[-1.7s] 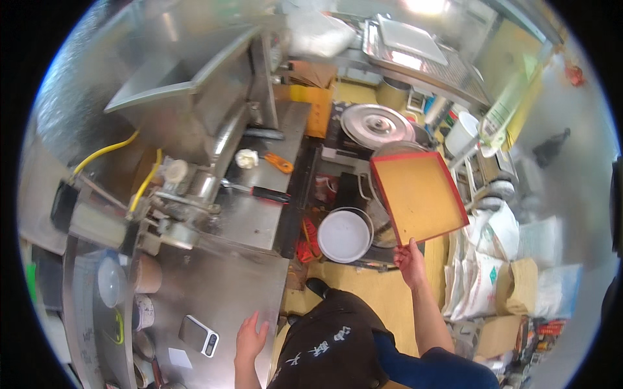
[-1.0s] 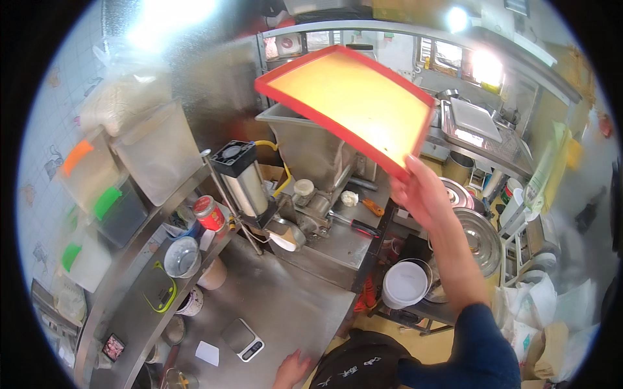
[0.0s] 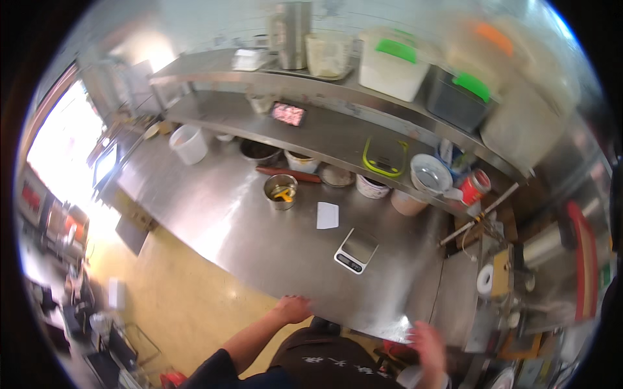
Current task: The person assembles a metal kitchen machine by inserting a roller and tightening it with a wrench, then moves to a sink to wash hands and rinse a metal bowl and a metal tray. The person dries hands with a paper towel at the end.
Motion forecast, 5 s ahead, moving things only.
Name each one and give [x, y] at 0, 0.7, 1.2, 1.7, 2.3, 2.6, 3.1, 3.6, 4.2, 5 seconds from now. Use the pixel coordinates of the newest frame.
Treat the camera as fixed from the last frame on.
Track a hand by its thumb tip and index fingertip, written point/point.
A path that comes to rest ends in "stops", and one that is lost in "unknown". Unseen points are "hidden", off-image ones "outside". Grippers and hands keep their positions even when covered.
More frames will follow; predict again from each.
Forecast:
metal baking tray: [105, 165] [105, 165] [105, 165] [105, 165] [105, 165] [105, 165] [106, 166] [100, 184] [93, 196] [116, 122]
left hand: [311, 314]/[310, 302] [230, 381]/[231, 380] [185, 353]/[189, 353] [215, 375]/[222, 379] [122, 235]/[127, 238] [112, 189]/[115, 191] [114, 185]/[117, 187] [106, 213]/[108, 214] [80, 235]/[85, 235] [119, 116]/[124, 119]
right hand: [424, 328]/[418, 324] [298, 319]/[307, 303] [199, 303]/[203, 290] [160, 265]/[164, 258] [149, 195]/[156, 189] [156, 216]/[166, 215] [135, 219]/[145, 217] [133, 218]/[141, 216] [102, 206]/[110, 202] [128, 162]/[133, 167]

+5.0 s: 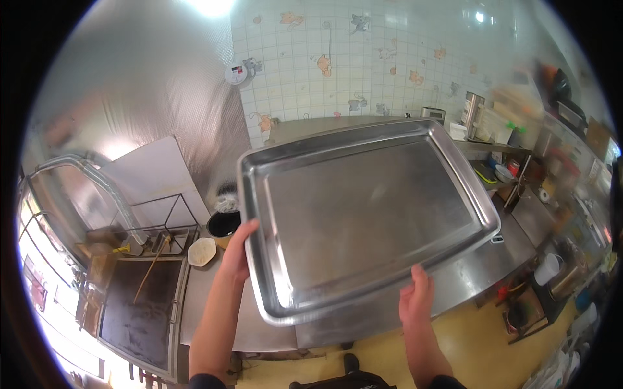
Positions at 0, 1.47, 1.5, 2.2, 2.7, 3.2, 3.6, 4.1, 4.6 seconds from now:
left hand: [252, 221]/[265, 226] [426, 329]/[420, 331] [428, 333]/[422, 335] [537, 333]/[532, 333] [568, 323]/[565, 322] [577, 302]/[574, 300] [585, 274]/[583, 274] [561, 263]/[562, 265] [562, 211]/[560, 212]
right hand: [417, 269]/[413, 274] [499, 375]/[500, 378] [503, 377]/[503, 380] [562, 371]/[557, 377] unknown

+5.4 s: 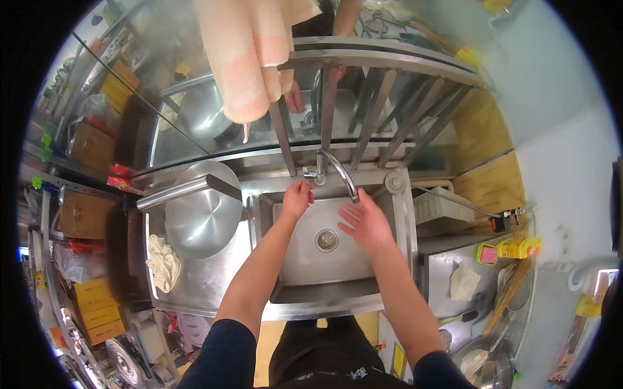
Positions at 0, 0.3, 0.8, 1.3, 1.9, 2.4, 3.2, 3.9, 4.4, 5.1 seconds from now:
left hand: [307, 183]/[311, 191] [309, 168]/[313, 178] [316, 191]/[322, 194] [349, 232]/[361, 231] [364, 222]/[355, 229] [340, 222]/[349, 227] [350, 215]/[359, 218] [340, 215]/[351, 217] [361, 217]/[365, 221] [317, 176]/[315, 162]
right hand: [363, 192]/[351, 198] [371, 236]/[359, 239] [361, 221]/[355, 220] [345, 217]/[347, 222] [354, 229]/[349, 225] [332, 219]/[332, 225] [347, 212]/[343, 216] [354, 214]/[349, 213] [360, 245]/[359, 235] [373, 241]/[372, 231]

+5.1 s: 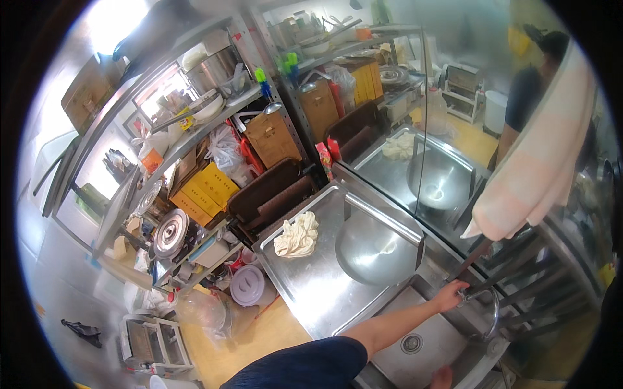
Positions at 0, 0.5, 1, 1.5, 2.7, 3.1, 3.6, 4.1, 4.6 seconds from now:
left hand: [459, 297]/[466, 286] [423, 345]/[428, 343] [380, 335]/[391, 323] [344, 322]/[347, 320] [342, 329]/[347, 320] [423, 329]/[434, 314] [476, 306]/[474, 305] [449, 321]/[460, 328] [456, 343]/[468, 347]
right hand: [439, 373]/[445, 366] [467, 365]/[468, 351] [420, 388]/[435, 377] unknown

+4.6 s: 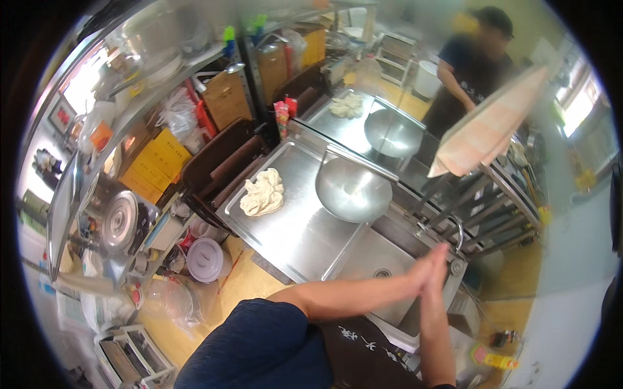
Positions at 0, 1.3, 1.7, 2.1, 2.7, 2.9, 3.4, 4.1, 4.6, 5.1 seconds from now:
left hand: [444, 250]/[449, 256] [429, 227]/[438, 234] [457, 242]/[468, 244] [436, 247]/[441, 235] [431, 253]/[437, 256] [420, 249]/[418, 259] [411, 286]/[410, 292] [414, 250]/[415, 258] [404, 272]/[410, 274] [419, 286]/[418, 287]
right hand: [431, 255]/[423, 250] [439, 232]/[436, 227] [463, 238]/[452, 239] [437, 243]/[430, 257] [432, 246]/[430, 243] [421, 265]/[427, 253] [434, 284]/[427, 291] [427, 271]/[426, 269] [409, 275]/[408, 277] [419, 285]/[413, 280]

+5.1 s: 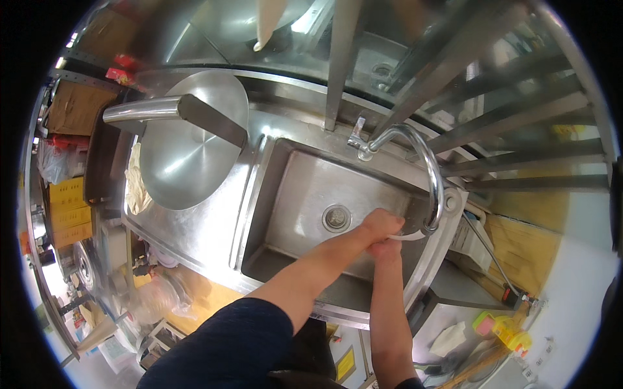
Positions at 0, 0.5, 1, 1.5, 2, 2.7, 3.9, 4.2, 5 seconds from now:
chrome gooseneck faucet: [421, 144] [421, 144] [421, 144] [421, 144] [421, 144] [421, 144] [422, 136] [433, 134] [433, 134]
left hand: [395, 224]/[394, 225] [386, 219]/[391, 221] [283, 224]/[289, 228] [275, 224]/[279, 226] [279, 227]/[283, 228] [274, 229]/[278, 230] [284, 229]/[290, 230] [282, 226]/[286, 228] [276, 229]/[281, 231]
right hand: [396, 221]/[384, 216] [393, 219]/[384, 214] [344, 225]/[337, 224] [366, 221]/[357, 222] [399, 210]/[390, 204] [390, 215]/[378, 208] [369, 204]/[360, 183] [316, 194]/[299, 193] [327, 217]/[322, 223]

